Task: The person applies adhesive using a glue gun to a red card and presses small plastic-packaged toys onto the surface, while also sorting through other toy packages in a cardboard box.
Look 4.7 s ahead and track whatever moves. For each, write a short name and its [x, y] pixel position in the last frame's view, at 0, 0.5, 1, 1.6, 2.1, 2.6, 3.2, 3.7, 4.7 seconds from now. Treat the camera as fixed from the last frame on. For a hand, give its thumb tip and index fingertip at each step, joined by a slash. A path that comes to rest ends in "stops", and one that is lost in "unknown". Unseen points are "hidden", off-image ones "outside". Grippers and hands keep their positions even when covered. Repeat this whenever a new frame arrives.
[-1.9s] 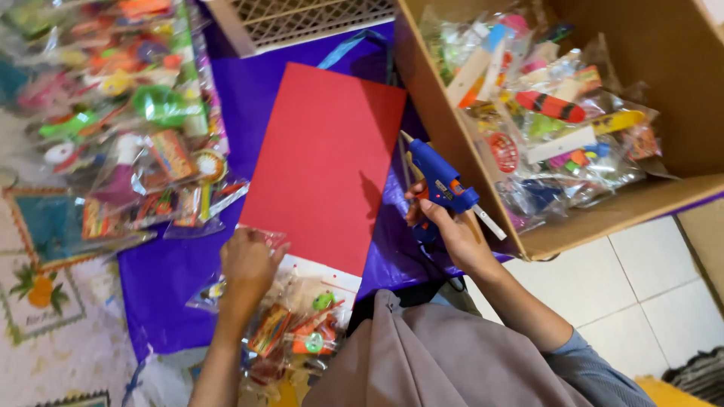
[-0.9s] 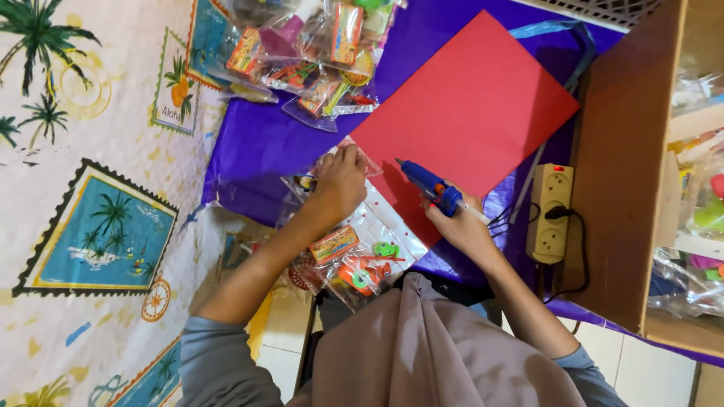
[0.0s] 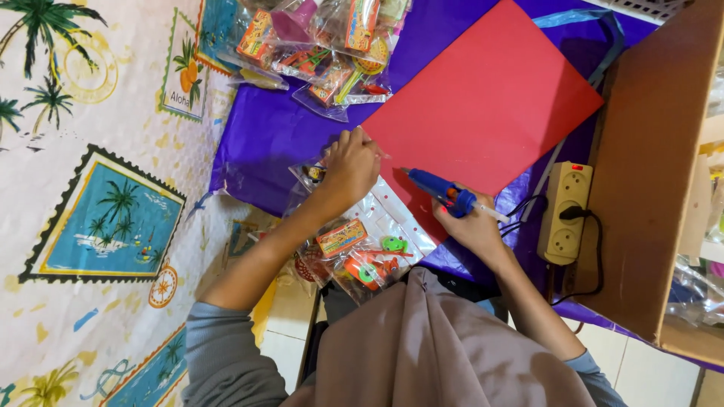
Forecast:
blue glue gun: [441, 190] [417, 176] [413, 172] [413, 174] [414, 185] [449, 183] [446, 183] [451, 182] [445, 190]
left hand: [376, 162]/[373, 159] [375, 146]/[374, 150] [372, 147]/[374, 149] [371, 147]/[371, 148] [374, 159]/[374, 158] [373, 169]/[377, 158] [381, 163]/[378, 158] [384, 162]/[381, 161] [392, 169]/[381, 154]
right hand: [435, 205]/[441, 206] [413, 192]/[422, 177] [409, 189]/[420, 176] [410, 193]/[421, 181] [416, 208]/[419, 180] [445, 204]/[449, 187] [438, 200]/[444, 197] [440, 195]/[461, 209] [437, 206]/[446, 205]

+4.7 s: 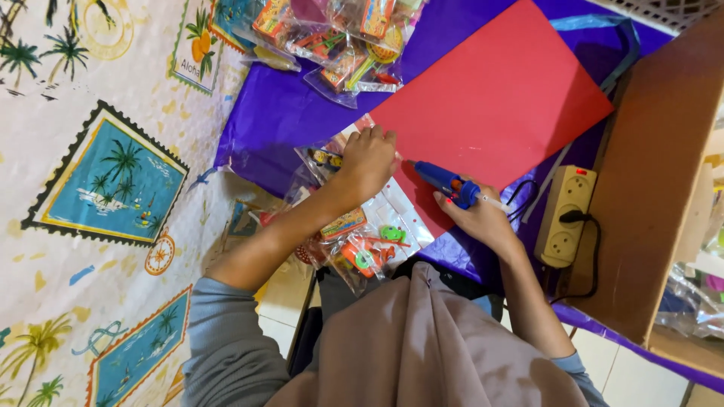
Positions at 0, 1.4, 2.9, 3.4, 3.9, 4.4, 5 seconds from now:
blue glue gun: [448, 184] [421, 175] [422, 165] [459, 173] [452, 175] [439, 168] [441, 170]
left hand: [397, 161]/[388, 144] [380, 149]/[383, 146] [378, 154]/[383, 151] [386, 159]/[386, 157] [383, 168]/[388, 159] [376, 163]/[387, 159] [383, 161]/[390, 150]
right hand: [439, 199]/[448, 199] [414, 193]/[423, 183] [419, 186]/[432, 184] [450, 196]/[456, 189] [443, 194]/[446, 185] [414, 180]/[420, 188] [423, 183]/[423, 177]

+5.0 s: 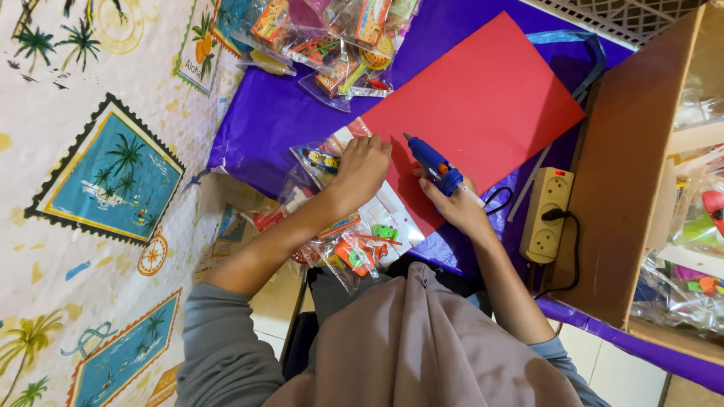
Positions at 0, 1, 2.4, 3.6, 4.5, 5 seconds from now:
blue glue gun: [436, 166] [424, 181] [417, 178] [440, 175] [437, 179] [423, 178]
right hand: [419, 179]/[418, 174] [419, 197]/[424, 187] [413, 196]/[420, 187] [424, 190]/[441, 194] [421, 194]/[440, 203] [419, 195]/[429, 193]

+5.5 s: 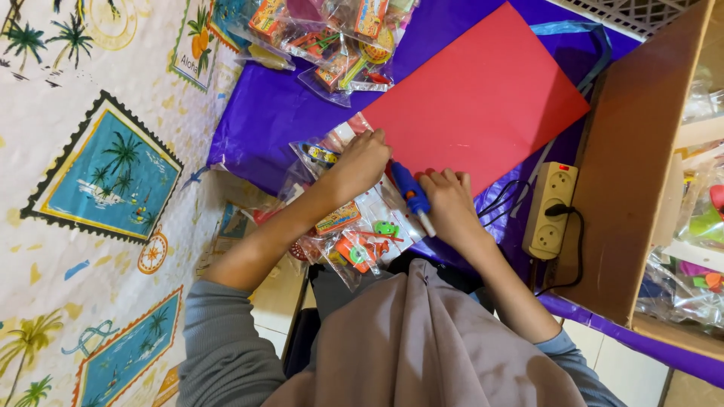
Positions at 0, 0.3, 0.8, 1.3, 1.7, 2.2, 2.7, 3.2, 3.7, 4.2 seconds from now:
blue glue gun: [411, 190] [413, 195] [459, 158] [482, 146] stops
left hand: [379, 165]/[379, 162] [377, 175]/[383, 161] [387, 164]/[389, 162] [369, 143]/[370, 142] [383, 143]/[375, 134] [376, 144]/[374, 133] [374, 140]/[367, 133] [368, 143]/[366, 138] [368, 142]/[367, 136] [369, 140]/[359, 131]
right hand: [417, 216]/[418, 189] [425, 219]/[422, 193] [454, 191]/[469, 167] [469, 170]/[490, 139] [389, 178]/[385, 149] [402, 187]/[392, 158] [402, 189]/[394, 163] [397, 184]/[388, 154] [402, 192]/[394, 161] [405, 192]/[401, 173]

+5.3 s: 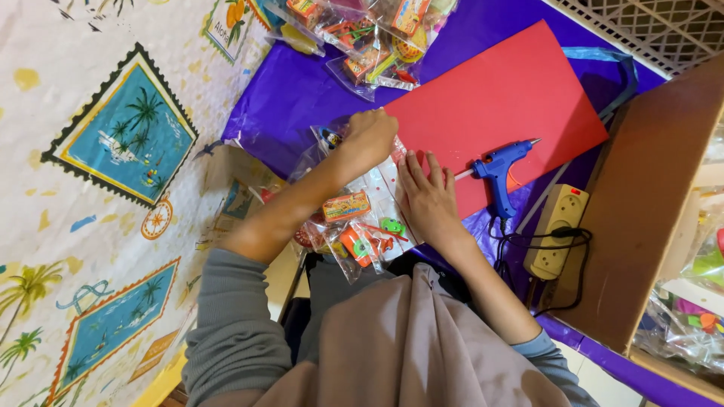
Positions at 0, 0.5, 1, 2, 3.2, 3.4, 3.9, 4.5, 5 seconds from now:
clear packet with yellow and blue toy skateboard: [333, 139] [333, 141] [325, 140] [334, 138] [341, 158] [342, 156] [330, 139] stops
left hand: [386, 146]/[384, 136] [387, 150]/[388, 138] [387, 140]/[381, 138] [392, 145]/[394, 132] [400, 136]/[389, 131] [403, 136]/[391, 131] [406, 137]/[394, 130] [411, 136]/[401, 127] [410, 140]/[400, 128]
right hand: [404, 194]/[401, 163] [398, 188]/[396, 166] [399, 187]/[396, 164] [397, 186]/[401, 163] [405, 194]/[402, 164] [406, 195]/[402, 164] [406, 201]/[405, 173] [406, 209]/[407, 181] [407, 200]/[405, 177]

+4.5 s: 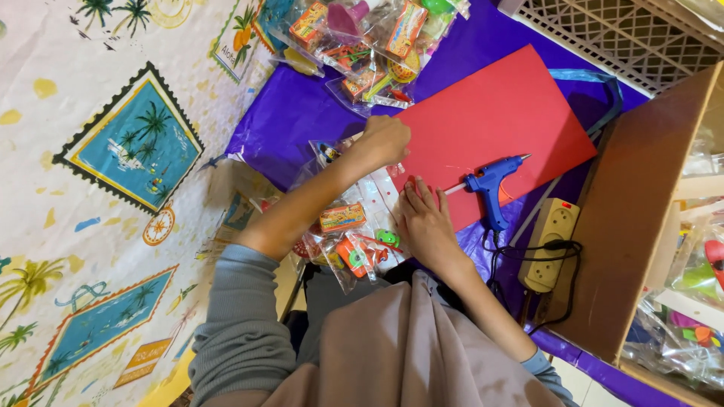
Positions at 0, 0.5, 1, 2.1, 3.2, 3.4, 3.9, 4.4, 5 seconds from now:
clear packet with yellow and blue toy skateboard: [329, 153] [330, 151] [332, 152] [345, 158] stops
clear packet with red toy racket: hidden hidden hidden hidden [691, 270] [677, 265] outside [703, 243] [703, 243]
left hand: [407, 152]/[398, 144] [405, 155]/[396, 145] [390, 156]/[393, 149] [558, 177]/[551, 175] [669, 253]/[658, 255] [654, 245]/[666, 253] [645, 246]/[670, 239] stops
right hand: [401, 221]/[402, 194] [401, 212]/[400, 189] [395, 201]/[395, 175] [500, 285]/[503, 247] [651, 330]/[647, 311] [626, 312]/[614, 281] [688, 287]/[683, 258] [629, 300]/[613, 287] [639, 279]/[637, 275]

